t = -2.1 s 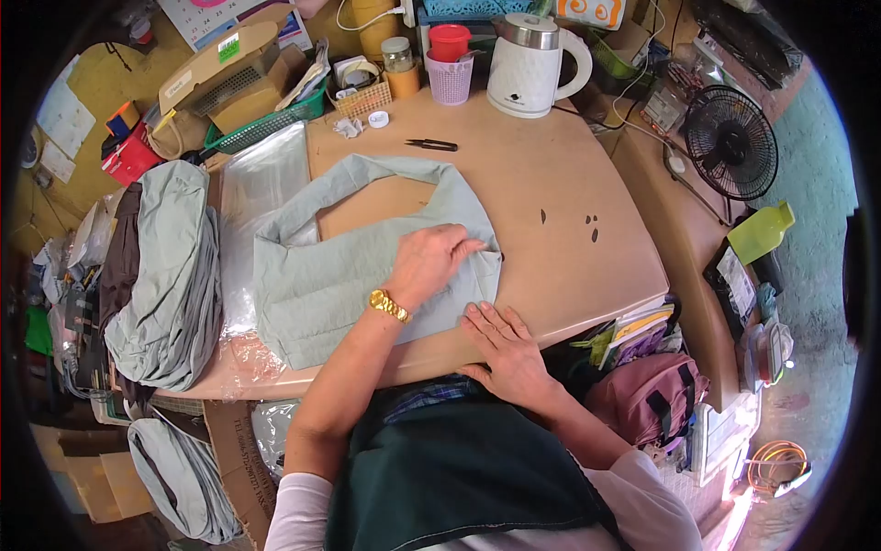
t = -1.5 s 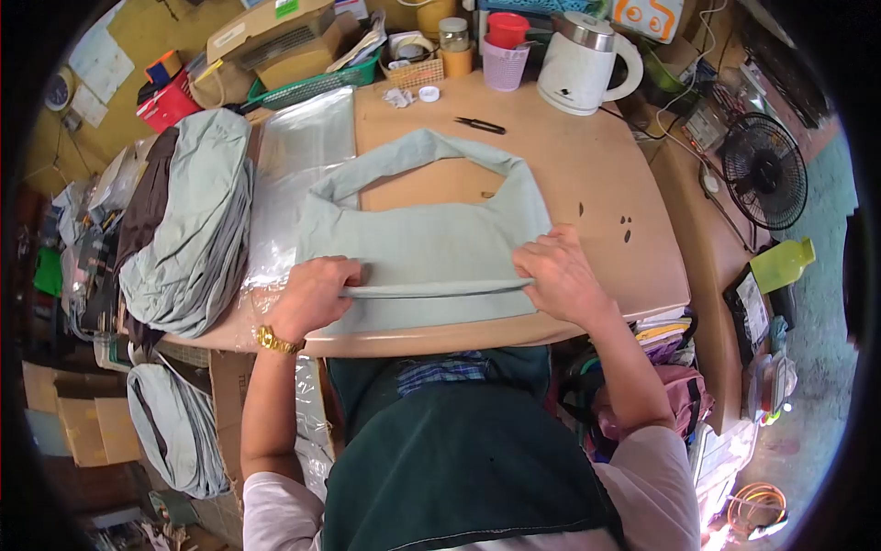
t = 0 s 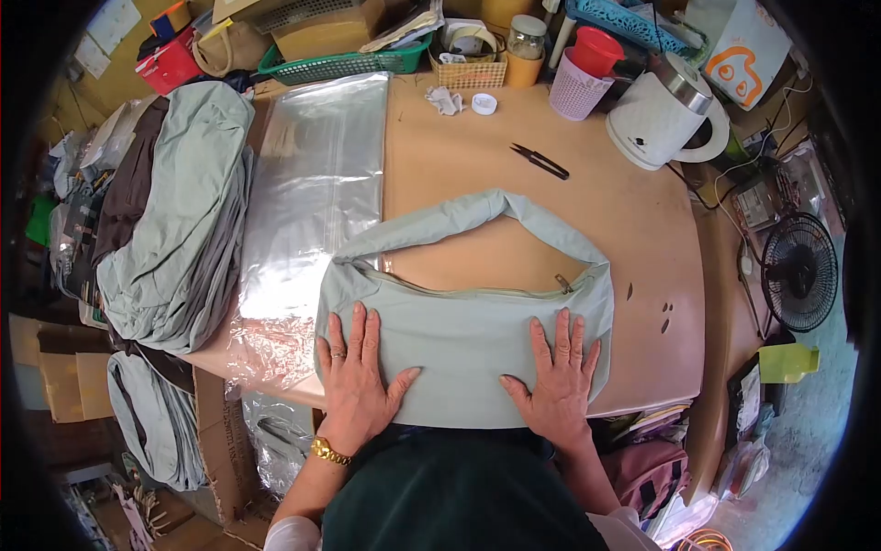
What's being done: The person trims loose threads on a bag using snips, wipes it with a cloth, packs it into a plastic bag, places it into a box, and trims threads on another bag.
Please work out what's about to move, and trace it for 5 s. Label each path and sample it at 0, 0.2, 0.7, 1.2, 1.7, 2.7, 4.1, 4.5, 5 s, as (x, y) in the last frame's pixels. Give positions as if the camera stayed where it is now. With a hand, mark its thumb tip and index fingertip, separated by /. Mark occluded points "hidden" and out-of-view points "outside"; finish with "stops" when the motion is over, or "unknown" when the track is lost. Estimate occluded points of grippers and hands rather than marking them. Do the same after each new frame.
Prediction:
pale green shoulder bag: (463, 331) (463, 331) (463, 327) (458, 316) (486, 316) (444, 320) stops
small whitish cloth: (443, 101) (443, 101) (443, 101) (443, 101) (443, 101) (443, 101) (474, 302) (460, 290) (502, 165)
left hand: (415, 373)/(373, 315) (424, 341)/(406, 292) (353, 245)/(391, 243) (274, 263)/(339, 242) (500, 371)/(502, 314) (475, 379)/(470, 320) unknown
right hand: (507, 380)/(541, 323) (504, 379)/(539, 323) (588, 253)/(537, 250) (643, 277)/(594, 251) (485, 335)/(527, 276) (537, 299)/(545, 278) (484, 294)/(476, 295) (470, 291)/(466, 288) (508, 174)/(505, 159)

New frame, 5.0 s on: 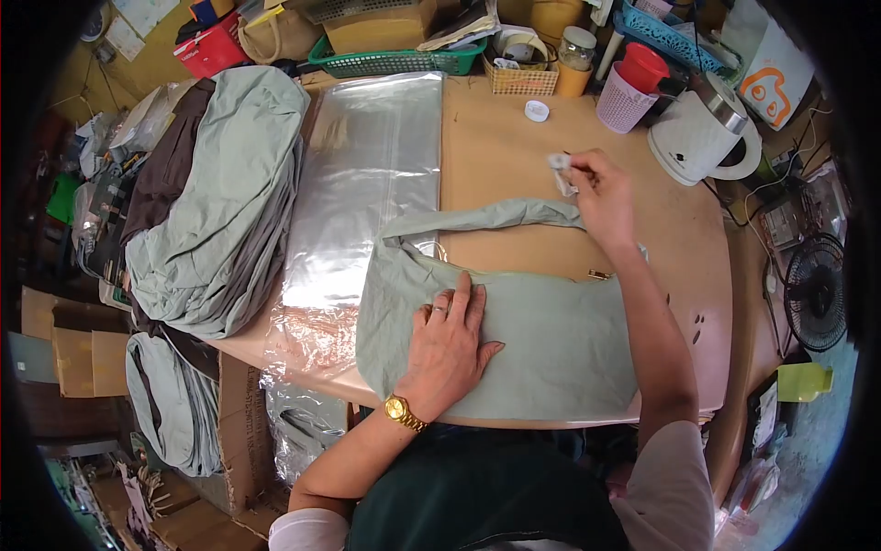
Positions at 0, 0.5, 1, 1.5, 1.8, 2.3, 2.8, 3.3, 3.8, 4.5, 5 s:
black thread snips: (590, 170) (590, 170) (590, 170) (590, 170) (590, 170) (583, 168) (592, 156) (523, 285) (520, 284) (509, 290) (517, 288)
small whitish cloth: (562, 172) (539, 181) stops
left hand: (498, 345)/(480, 287) (469, 282)/(465, 271) (464, 293)/(461, 283) (462, 295)/(460, 284) (463, 294)/(459, 286) (477, 293)/(473, 280) (480, 285)/(476, 283) (476, 273)/(469, 274) (487, 280)/(478, 278) (481, 272)/(472, 273) (483, 276)/(477, 269)
right hand: (567, 180)/(565, 167) (507, 280)/(516, 270) (487, 275)/(490, 270) (487, 273)/(491, 270) (500, 239)/(502, 248) (586, 181)/(593, 171) (594, 162)/(600, 160) (520, 292)/(537, 290) (516, 293)/(534, 291) (507, 303)/(528, 292) (517, 301)/(536, 290)

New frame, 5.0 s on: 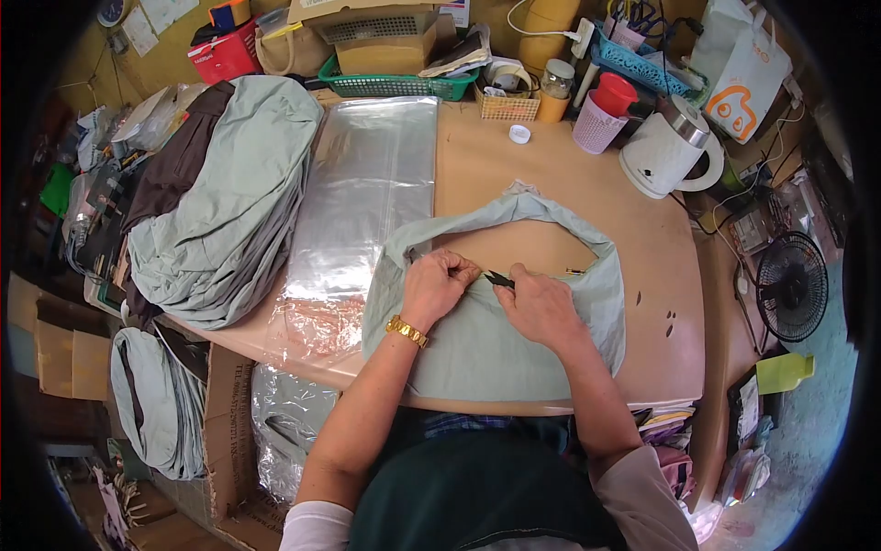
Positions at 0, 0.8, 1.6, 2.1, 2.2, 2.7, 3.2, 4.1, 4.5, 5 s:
black thread snips: (502, 281) (511, 265) (508, 282) (494, 280) (493, 280) (493, 284) (588, 189) stops
small whitish cloth: (522, 187) (522, 187) (522, 187) (522, 187) (522, 187) (522, 187) (522, 187) (522, 187) (529, 192) (479, 279)
left hand: (472, 271)/(467, 267) (481, 279)/(480, 276) (474, 272)/(469, 273) (476, 275)/(469, 273) (474, 275)/(469, 273) (477, 274)/(473, 272) (510, 337)/(499, 302) (507, 358)/(498, 298) (520, 387)/(517, 313) (519, 389)/(516, 318)
right hand: (503, 291)/(519, 283) (511, 274)/(524, 271) (506, 289)/(518, 277) (499, 288)/(509, 278) (499, 290)/(508, 280) (492, 293)/(510, 278) (590, 192)/(595, 185) (553, 306)/(555, 279) (546, 199)/(536, 191) (500, 290)/(498, 287)

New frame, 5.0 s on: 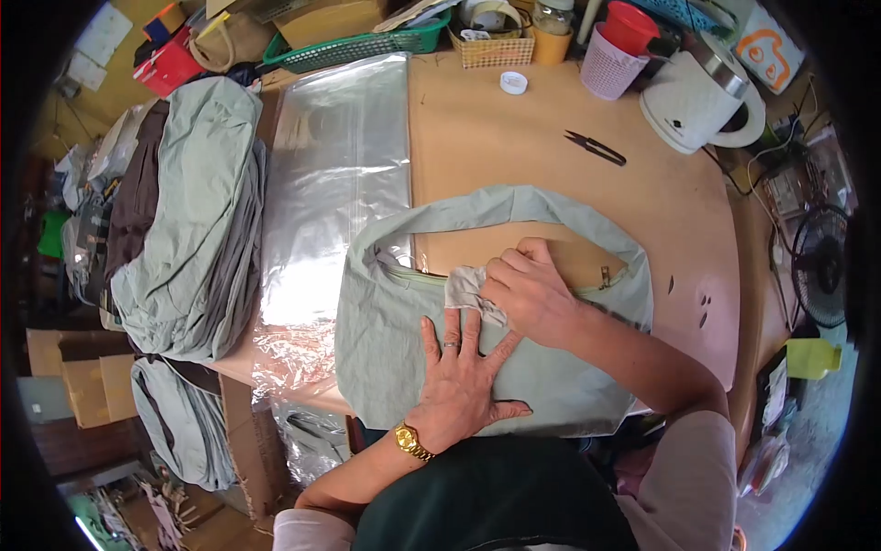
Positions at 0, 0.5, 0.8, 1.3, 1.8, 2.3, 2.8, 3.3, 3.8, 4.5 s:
pale green shoulder bag: (489, 325) (489, 325) (489, 325) (489, 325) (489, 325) (489, 325) (489, 325) (496, 337) (499, 345) (521, 327)
small whitish cloth: (471, 291) (476, 287) (529, 309) (494, 291) (482, 288) (478, 288) (492, 294) (543, 300) (521, 251) (547, 115)
left hand: (527, 412)/(522, 330) (527, 412)/(520, 328) (526, 413)/(517, 326) (522, 406)/(515, 324) (522, 405)/(515, 323) (521, 405)/(514, 322) (520, 407)/(511, 324) (490, 342)/(493, 296) (509, 370)/(505, 317) (532, 340)/(515, 278)
right hand: (499, 300)/(497, 297) (516, 312)/(513, 302) (551, 319)/(539, 311) (511, 294)/(508, 289) (508, 309)/(502, 301) (505, 307)/(497, 300) (516, 305)/(513, 300) (564, 320)/(553, 306) (546, 248)/(539, 246) (537, 327)/(553, 267)

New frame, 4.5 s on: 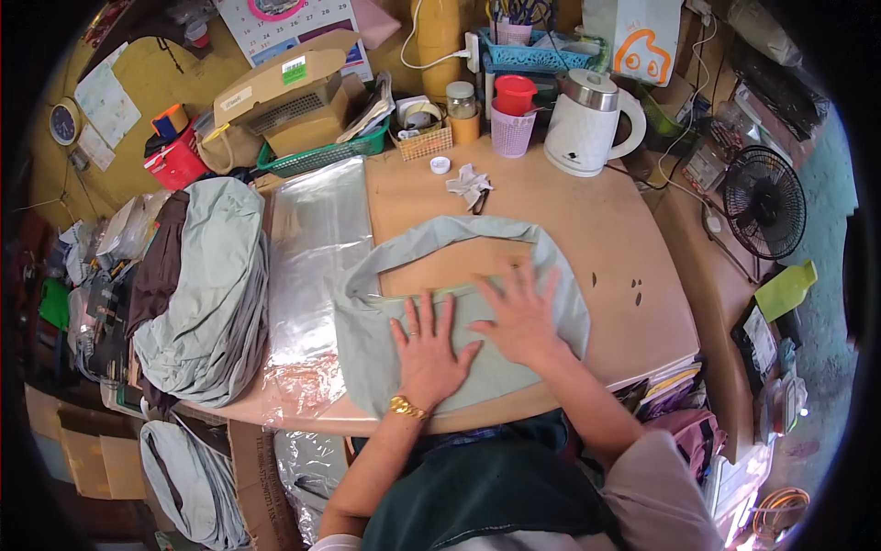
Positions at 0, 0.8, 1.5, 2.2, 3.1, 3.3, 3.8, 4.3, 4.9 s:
pale green shoulder bag: (461, 328) (464, 311) (490, 303) stops
left hand: (476, 341)/(451, 297) (430, 395)/(429, 346) (259, 362)/(252, 359) (295, 385)/(275, 367) (338, 362)/(337, 335) (314, 351)/(318, 332) (305, 326)/(299, 327) (288, 308)/(288, 312) (271, 340)/(270, 330)
right hand: (474, 326)/(473, 279) (496, 290)/(505, 252) (294, 363)/(282, 334) (287, 331)/(288, 327) (472, 340)/(482, 295) (466, 340)/(476, 295) (465, 340)/(476, 295) (352, 421)/(323, 410) (289, 347)/(286, 310)

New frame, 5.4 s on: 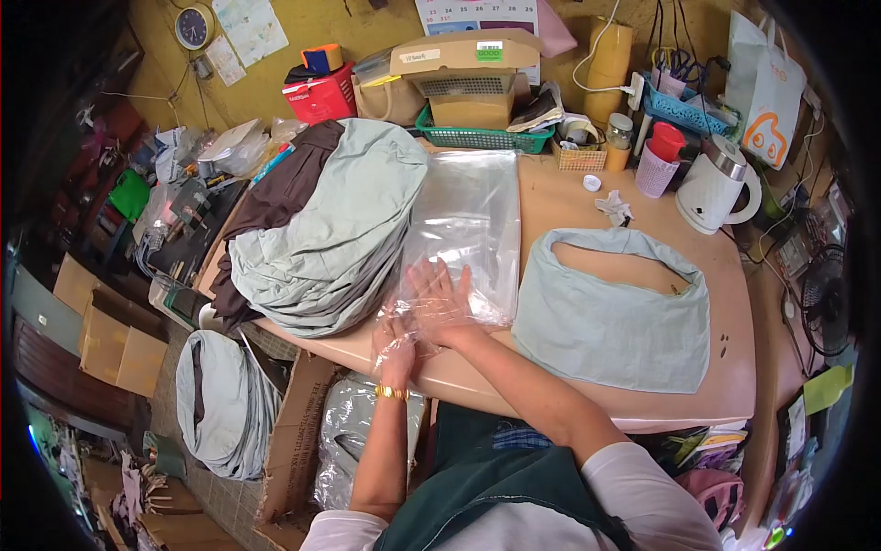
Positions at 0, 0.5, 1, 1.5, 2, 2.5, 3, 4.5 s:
clear plastic bag: (452, 262) (453, 267) (434, 338) (259, 468) (509, 405) (542, 413) (529, 403) (506, 407)
left hand: (403, 323)/(403, 310) (402, 331)/(417, 329) (386, 406)/(399, 421) (189, 538)/(195, 536) (504, 405)/(482, 387) (545, 386)/(533, 377) (533, 348)/(550, 363) (491, 332)/(492, 356)
right hand: (411, 306)/(414, 268) (418, 349)/(411, 332) (445, 339)/(428, 301) (382, 427)/(386, 412) (591, 372)/(579, 374) (553, 381)/(563, 375) (522, 378)/(537, 381) (586, 470)/(587, 454)

